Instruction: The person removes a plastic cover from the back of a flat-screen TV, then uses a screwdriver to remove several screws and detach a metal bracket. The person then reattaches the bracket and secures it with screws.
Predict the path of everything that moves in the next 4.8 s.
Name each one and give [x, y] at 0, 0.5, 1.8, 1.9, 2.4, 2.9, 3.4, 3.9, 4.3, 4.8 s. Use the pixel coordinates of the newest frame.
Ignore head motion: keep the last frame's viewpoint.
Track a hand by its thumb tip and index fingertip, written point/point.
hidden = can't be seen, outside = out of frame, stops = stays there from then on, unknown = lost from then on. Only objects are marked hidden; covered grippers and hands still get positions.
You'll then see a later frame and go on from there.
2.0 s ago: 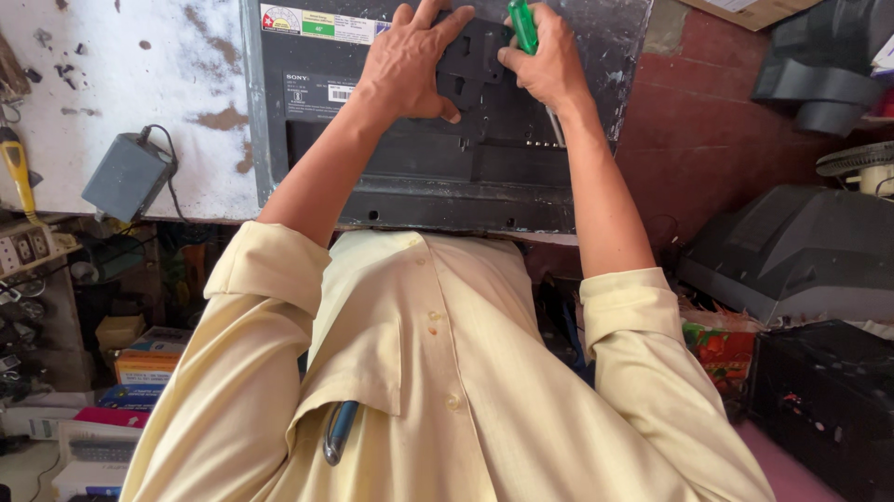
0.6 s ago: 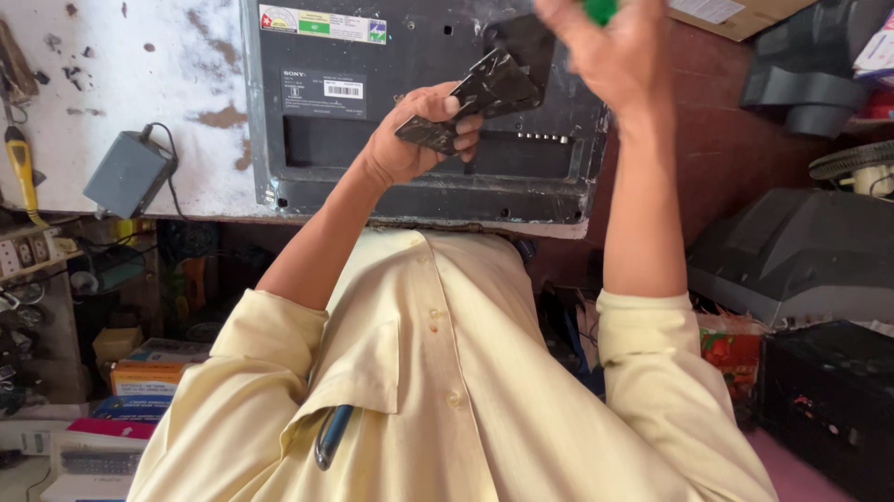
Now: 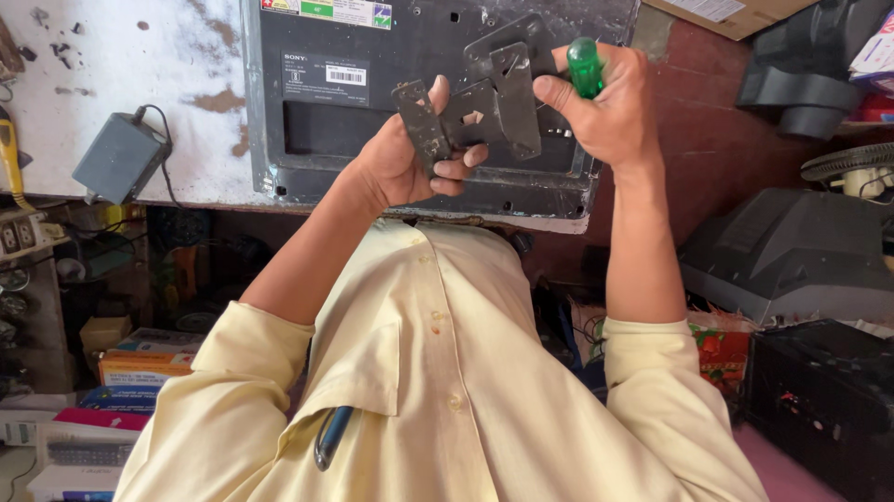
green-handled screwdriver: [585, 72] [599, 95] [596, 136] [606, 134] [650, 128] [594, 131] [570, 142] [565, 140] stops
square black mounting plate: [506, 53] [535, 92] [547, 122] [557, 130] [595, 85] [532, 92] [515, 115] [501, 128] stops
H-shaped black metal bracket: [469, 116] [477, 118] [492, 136] [492, 136] [489, 136] [488, 156] [470, 160] [471, 168] [470, 154] [469, 146]
left hand: [434, 72]/[473, 124] [384, 71]/[481, 129] [434, 77]/[483, 141] [426, 73]/[483, 142] [458, 156]/[458, 147] [479, 131]/[485, 124] [447, 202]/[470, 132] [447, 174]/[446, 119] [446, 143]/[435, 124] [448, 137]/[434, 124]
right hand: [539, 82]/[553, 82] [557, 97]/[543, 87] [562, 124]/[555, 106] [572, 117]/[569, 100] [617, 100]/[610, 83] [559, 116]/[551, 103] [540, 129]/[534, 116] [532, 133]/[528, 121] [535, 132]/[530, 118] [532, 135]/[521, 124]

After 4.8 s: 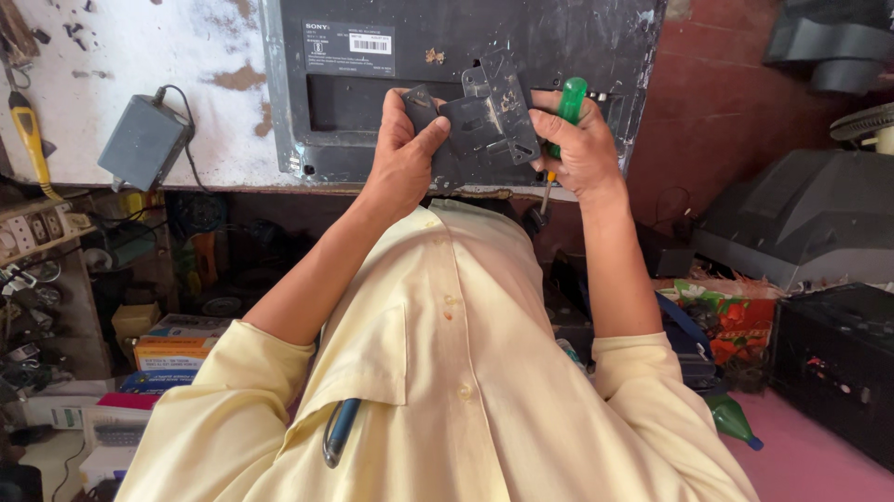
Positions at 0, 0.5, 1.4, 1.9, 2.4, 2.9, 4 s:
green-handled screwdriver: [564, 123] [556, 127] [541, 104] [543, 57] [546, 42] [524, 63] [528, 55]
square black mounting plate: [497, 103] [496, 108] [464, 95] [480, 33] [475, 14] [478, 25] [479, 15]
H-shaped black metal bracket: [469, 128] [471, 133] [473, 150] [479, 88] [473, 71] [474, 81] [475, 72]
left hand: [447, 120]/[432, 106] [454, 118]/[441, 97] [481, 107]/[518, 141] [449, 70]/[439, 62] [454, 93]/outside [455, 111]/outside [457, 96]/outside
right hand: [536, 115]/[524, 103] [533, 119]/[519, 109] [502, 106]/[511, 65] [506, 58]/[525, 16] [494, 63]/[537, 1] [492, 83]/[527, 6] [490, 74]/[526, 3]

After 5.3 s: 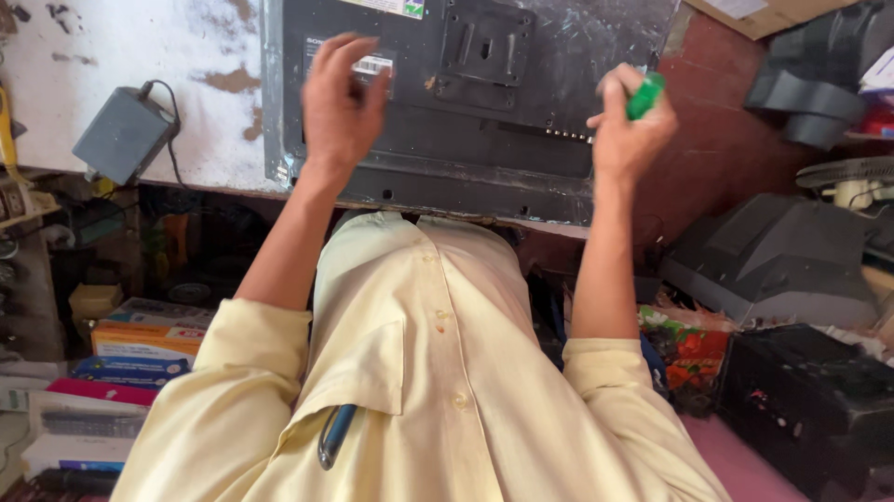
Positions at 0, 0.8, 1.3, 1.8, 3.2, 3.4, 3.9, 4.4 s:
green-handled screwdriver: [643, 99] [578, 105] [604, 140] [587, 174] [576, 134] [572, 128] [546, 122] [558, 118]
small silver screw: hidden hidden hidden [491, 154] [504, 115] stops
left hand: [387, 74]/[367, 39] [92, 91]/[82, 81] [163, 72]/[159, 53] [482, 154]/[487, 152] [476, 143]/[467, 126] [462, 138]/[454, 119] [461, 97]/[447, 31] [389, 86]/[380, 63]
right hand: [611, 75]/[611, 83] [549, 110]/[548, 109] [567, 131]/[580, 122] [582, 173]/[614, 158] [561, 133]/[599, 124] [554, 125]/[591, 116] [525, 123]/[556, 105] [565, 113]/[593, 78]

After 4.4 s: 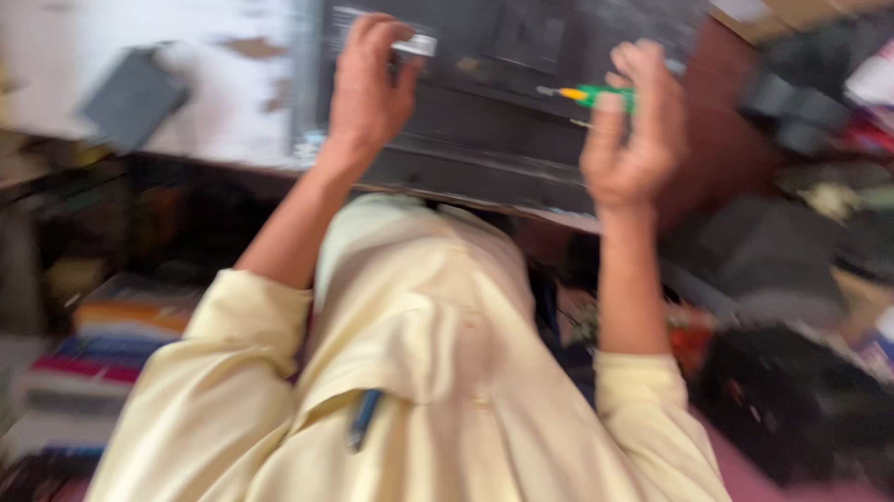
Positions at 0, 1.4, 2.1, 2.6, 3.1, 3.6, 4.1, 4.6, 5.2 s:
green-handled screwdriver: [594, 96] [578, 75] [596, 76] [604, 91] [605, 103] [575, 118] [579, 121] [572, 118] [569, 108]
small silver screw: [542, 91] [523, 82] [537, 83] [541, 90] [537, 95] [507, 109] stops
left hand: [413, 60]/[406, 34] [147, 35]/[137, 20] [405, 63]/[405, 60] outside outside outside outside outside outside
right hand: [600, 92]/[635, 56] [606, 83]/[607, 81] [616, 70]/[651, 33] [630, 90]/[664, 44] [635, 105]/[668, 73] [606, 124]/[626, 92] [604, 125]/[623, 93] [583, 125]/[620, 97] [579, 116]/[608, 83]

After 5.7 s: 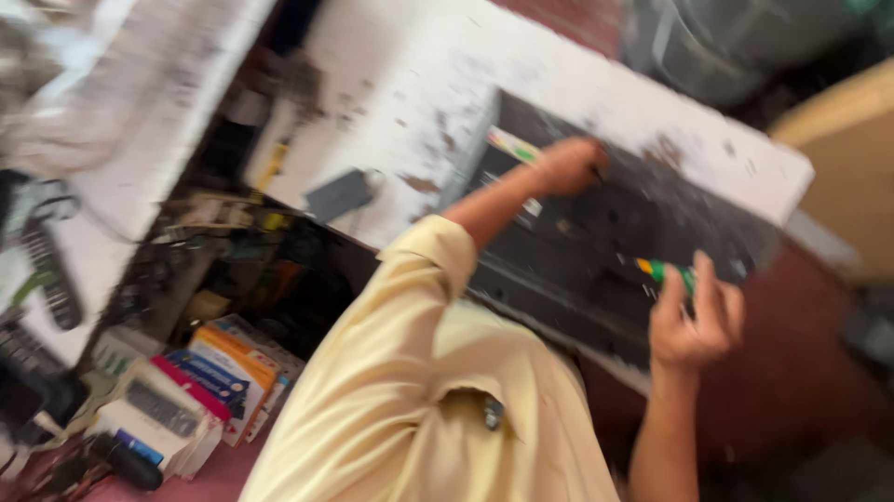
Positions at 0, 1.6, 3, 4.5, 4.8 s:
green-handled screwdriver: [665, 273] [682, 273] [727, 274] [717, 286] [727, 243]
small silver screw: [622, 258] [634, 268] [661, 285] stops
small silver screw: hidden hidden hidden [687, 269] [703, 233]
right hand: [676, 268]/[701, 254] [679, 276]/[714, 256] [732, 277]/[795, 269] [694, 270]/[692, 266] [707, 238]/[707, 234]

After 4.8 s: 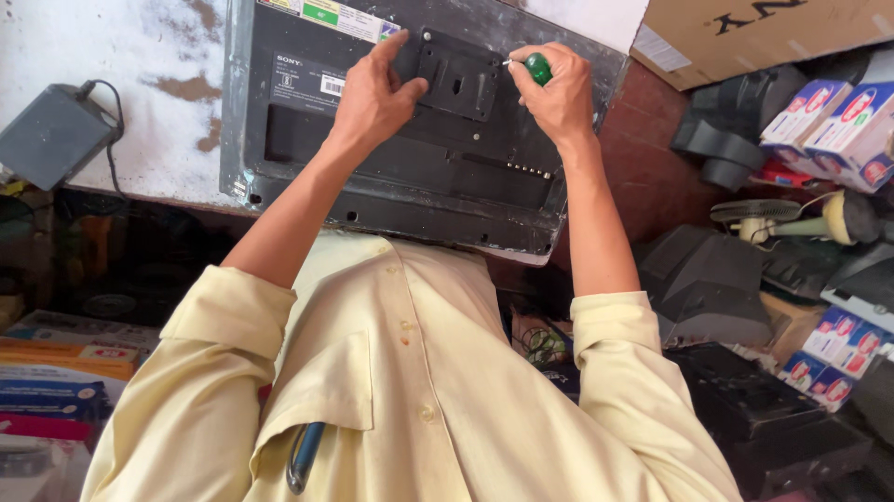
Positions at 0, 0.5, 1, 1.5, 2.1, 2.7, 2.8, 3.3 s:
green-handled screwdriver: [535, 67] [510, 72] [503, 67] [557, 47] [519, 52] [527, 52] [535, 45] [456, 172]
left hand: [421, 84]/[403, 29] [428, 92]/[422, 29] [421, 99]/[424, 35] [421, 102]/[421, 38] [362, 132]/[374, 108] [379, 138]/[375, 139] [389, 141]/[384, 145] [423, 144]/[428, 146]
right hand: [514, 65]/[514, 59] [503, 72]/[499, 64] [505, 70]/[515, 68] [540, 49]/[545, 51] [506, 59]/[521, 56] [512, 55]/[535, 45] [517, 48]/[541, 39] [432, 165]/[436, 146]

